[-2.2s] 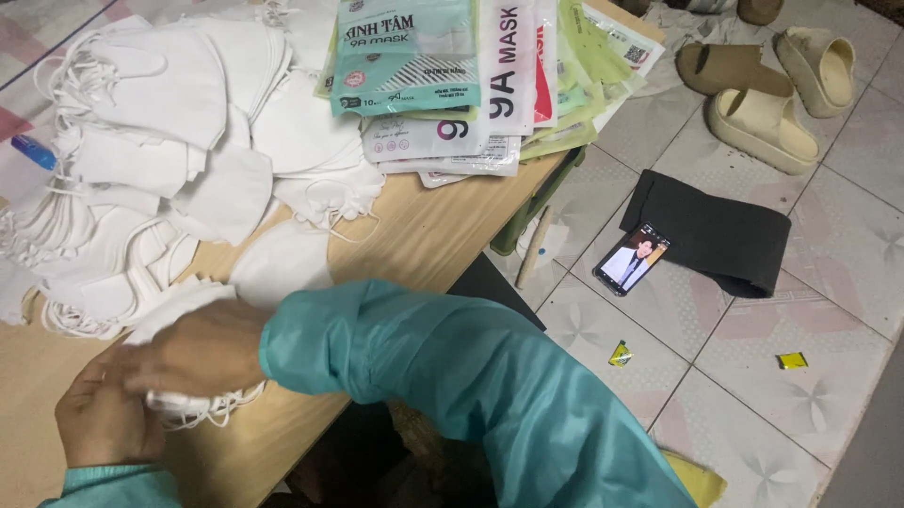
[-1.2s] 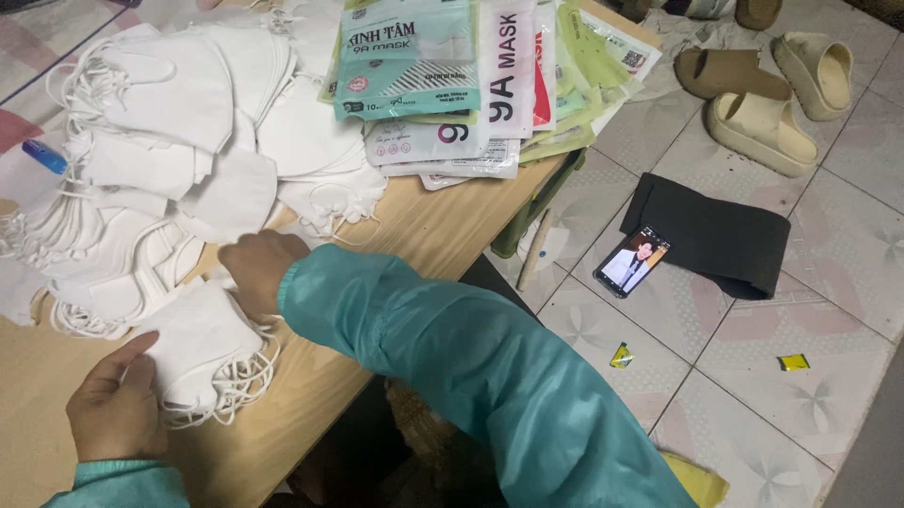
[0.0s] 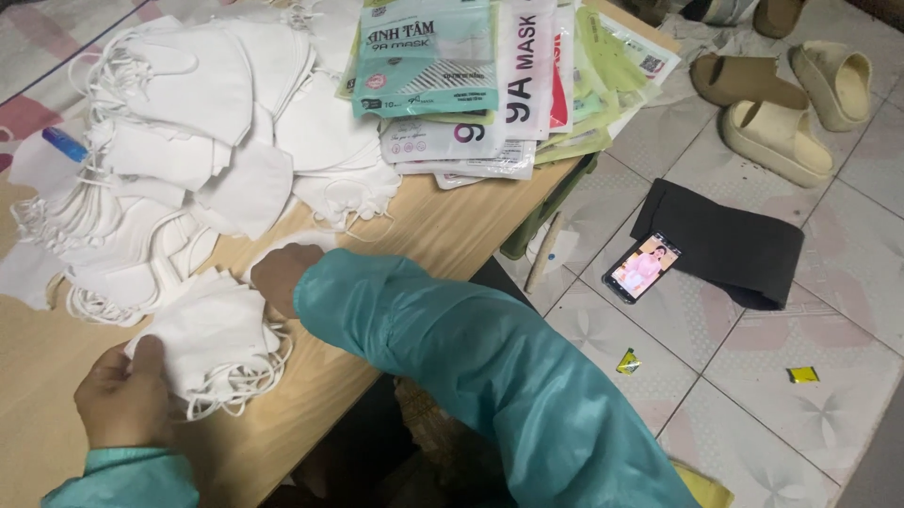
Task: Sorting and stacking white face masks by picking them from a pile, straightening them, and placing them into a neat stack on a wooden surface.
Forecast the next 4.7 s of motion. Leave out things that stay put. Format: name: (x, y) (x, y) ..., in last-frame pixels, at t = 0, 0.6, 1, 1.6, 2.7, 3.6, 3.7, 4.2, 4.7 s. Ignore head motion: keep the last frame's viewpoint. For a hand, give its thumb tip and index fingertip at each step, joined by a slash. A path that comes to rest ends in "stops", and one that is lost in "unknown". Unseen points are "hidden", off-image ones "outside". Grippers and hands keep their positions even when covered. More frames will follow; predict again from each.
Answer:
white face mask: hidden hidden hidden hidden (286, 250) (288, 249) (289, 248) (220, 329) (238, 318)
white face mask: hidden hidden hidden hidden hidden hidden hidden (277, 235) (273, 254)
left hand: (145, 348)/(148, 349) (141, 336)/(126, 313) (167, 340)/(134, 306) (182, 337)/(191, 315) (183, 340)/(193, 317) (193, 335)/(202, 317) (193, 335)/(201, 316) (176, 310)/(200, 316) (181, 330)/(196, 323)
right hand: (288, 297)/(281, 293) (194, 264)/(184, 248) (228, 285)/(235, 275) (303, 266)/(311, 259) (314, 276)/(285, 251) (312, 259)/(309, 247) (308, 247)/(304, 239) (223, 300)/(217, 294) (313, 265)/(308, 243)

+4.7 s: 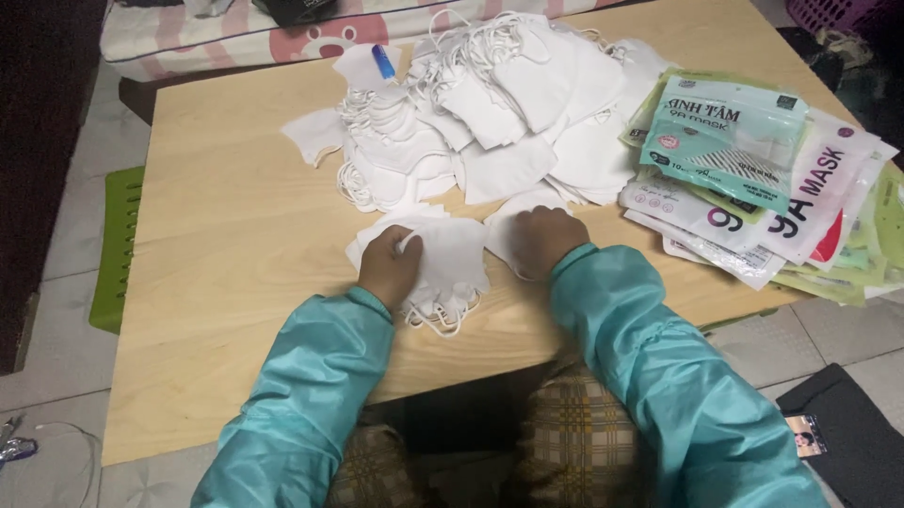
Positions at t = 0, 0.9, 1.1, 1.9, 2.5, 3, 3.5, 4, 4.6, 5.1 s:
white face mask: (511, 229) (450, 262) (455, 258) hidden hidden hidden hidden hidden hidden hidden
white face mask: hidden hidden hidden (536, 227) (524, 219) (453, 248) (456, 255) (456, 255) hidden hidden
white face mask: hidden hidden hidden hidden hidden hidden (523, 215) (506, 229) (465, 249) (459, 252)
left hand: (414, 240)/(419, 242) (418, 239)/(424, 243) (415, 241)/(420, 242) (448, 234)/(432, 244) (415, 244)/(421, 242) (428, 241)/(428, 238) (418, 241)/(422, 242) stops
right hand: (524, 254)/(528, 235) (468, 242)/(463, 239) (497, 259)/(507, 230) (453, 262)/(451, 257) (499, 248)/(515, 229) (478, 243)/(478, 231) (502, 249)/(511, 230) (522, 228)/(522, 221) (495, 226)/(491, 216) (525, 240)/(526, 230)

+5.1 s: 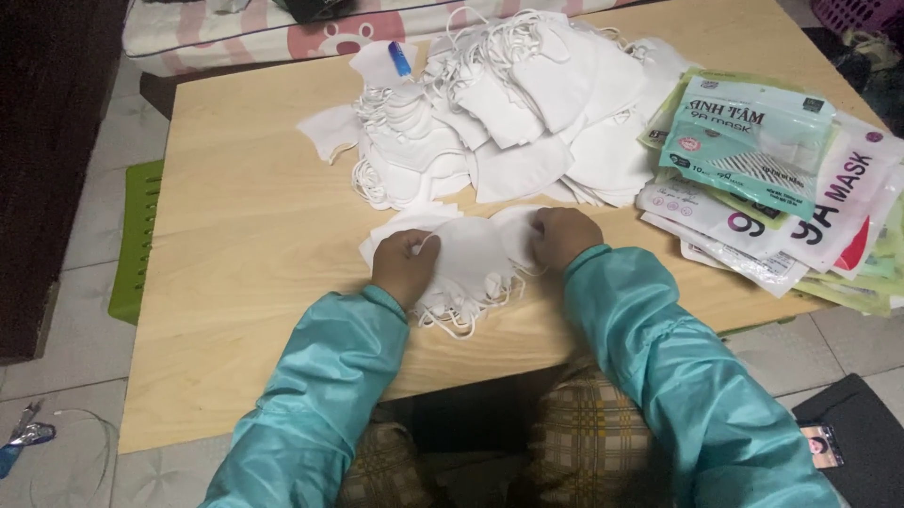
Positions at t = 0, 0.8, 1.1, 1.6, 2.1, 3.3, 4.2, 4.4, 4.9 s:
stack of white face masks: (451, 277) (451, 277) (458, 283) (464, 234) (582, 223) (575, 210) (575, 197) stops
small bundle of white face masks: hidden (471, 251) (439, 224) (365, 180) (410, 222) (452, 239) (477, 263) (471, 266) (467, 258)
left hand: (429, 240)/(432, 242) (437, 218)/(435, 248) (403, 226)/(398, 223) (354, 199)/(342, 186) (371, 223)/(370, 224) (407, 231)/(419, 209) (446, 232)/(451, 225) (454, 242)/(451, 235) (436, 231)/(438, 220)
right hand: (537, 240)/(538, 230) (503, 237)/(506, 225) (480, 234)/(484, 218) (383, 280)/(381, 270) (503, 268)/(476, 255) (550, 201)/(562, 181) (558, 206)/(569, 182) (553, 220)/(573, 197) (544, 228)/(568, 196)

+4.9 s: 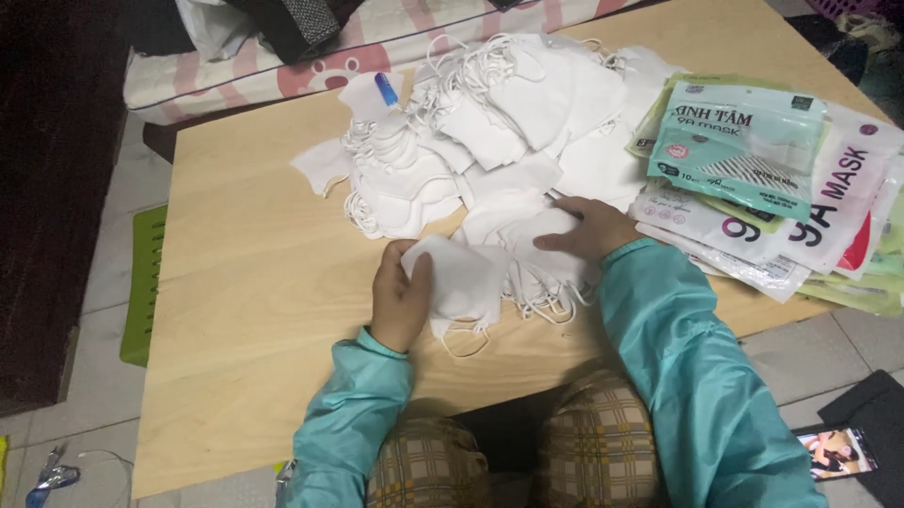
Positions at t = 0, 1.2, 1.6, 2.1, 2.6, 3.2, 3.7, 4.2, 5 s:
small bundle of white face masks: (459, 282) (460, 283) (452, 294) (403, 267) (432, 284) (400, 258) (416, 276) (438, 281) (443, 284)
white face mask: hidden hidden hidden (469, 292) (454, 286) (464, 298) (455, 281) (441, 277) (444, 278)
left hand: (426, 258)/(427, 247) (417, 269)/(419, 244) (432, 274)/(422, 239) (367, 267)/(363, 247) (391, 263)/(401, 247) (360, 261)/(349, 242) (354, 255)/(385, 248) (416, 273)/(387, 241) (419, 276)/(423, 262)
right hand: (536, 243)/(558, 207) (483, 253)/(473, 248) (452, 263)/(450, 257) (488, 273)/(484, 252) (469, 249)/(464, 242) (482, 276)/(477, 263) (481, 259)/(474, 252) (530, 265)/(537, 221) (570, 253)/(558, 216)

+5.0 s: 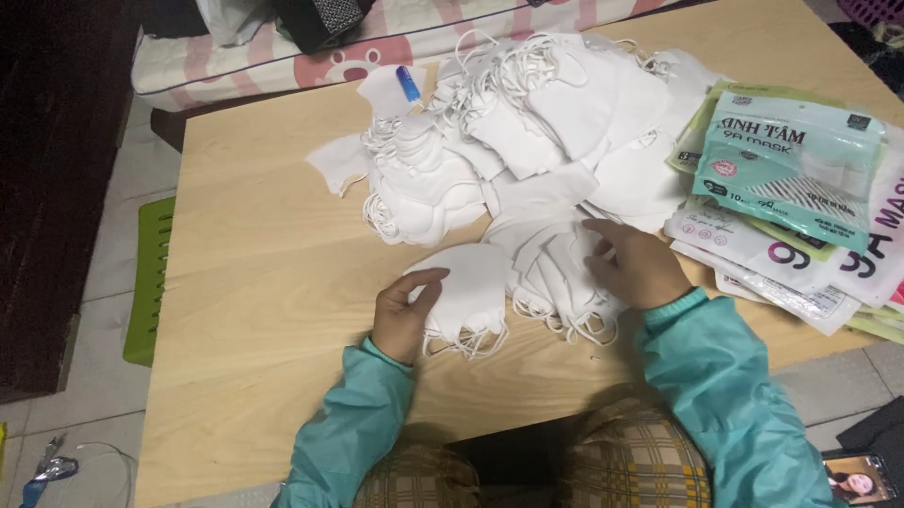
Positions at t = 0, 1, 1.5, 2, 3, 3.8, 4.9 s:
white face mask: (586, 265) (558, 314) (476, 306) (470, 300) hidden hidden hidden
white face mask: hidden hidden hidden (597, 281) (533, 286) (471, 301) hidden
left hand: (438, 284)/(443, 270) (433, 281)/(444, 273) (440, 292)/(440, 278) (435, 288)/(425, 249) (433, 284)/(446, 275) (429, 282)/(431, 273) (435, 287)/(435, 279)
right hand: (598, 267)/(586, 227) (537, 257)/(524, 246) (515, 245)/(502, 218) (594, 271)/(595, 242) (523, 228)/(521, 223) (580, 261)/(585, 218) (507, 253)/(497, 235)

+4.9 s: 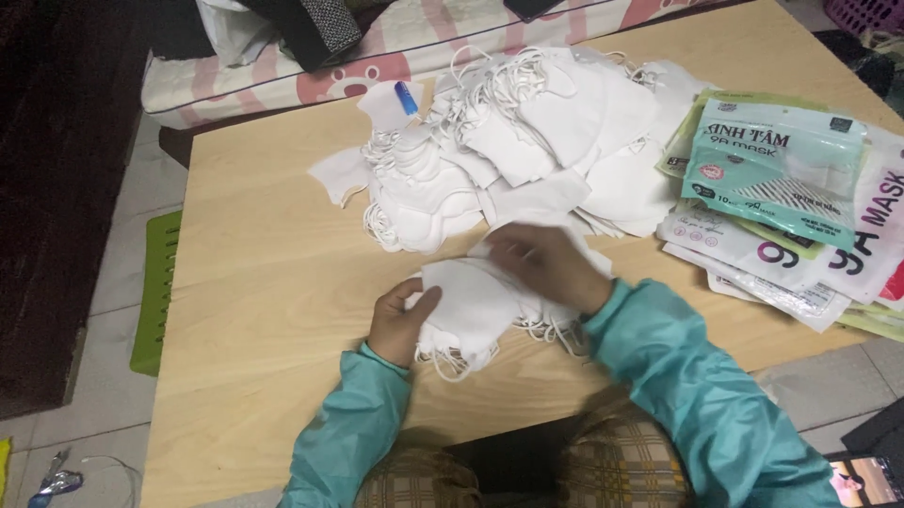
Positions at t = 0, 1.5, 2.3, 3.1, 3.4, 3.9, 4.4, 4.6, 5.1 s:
small bundle of white face masks: (466, 310) (443, 278) (457, 291) (453, 298) (453, 298) (438, 280) (462, 296) (454, 283) (455, 288)
white face mask: hidden hidden (513, 249) (513, 249) (508, 251) (531, 275) (474, 282) (459, 273) (460, 280)
left hand: (430, 293)/(430, 285) (417, 241)/(420, 212) (431, 273)/(440, 250) (428, 281)/(436, 260) (428, 280)/(435, 258) (415, 257)/(413, 238) (453, 265)/(455, 259) (427, 254)/(428, 249) (434, 264)/(414, 216)
right hand: (499, 257)/(488, 240) (446, 236)/(443, 215) (511, 266)/(520, 234) (521, 272)/(530, 246) (521, 276)/(536, 228) (529, 246)/(526, 233) (504, 241)/(499, 230) (541, 252)/(536, 218) (543, 249)/(538, 244)

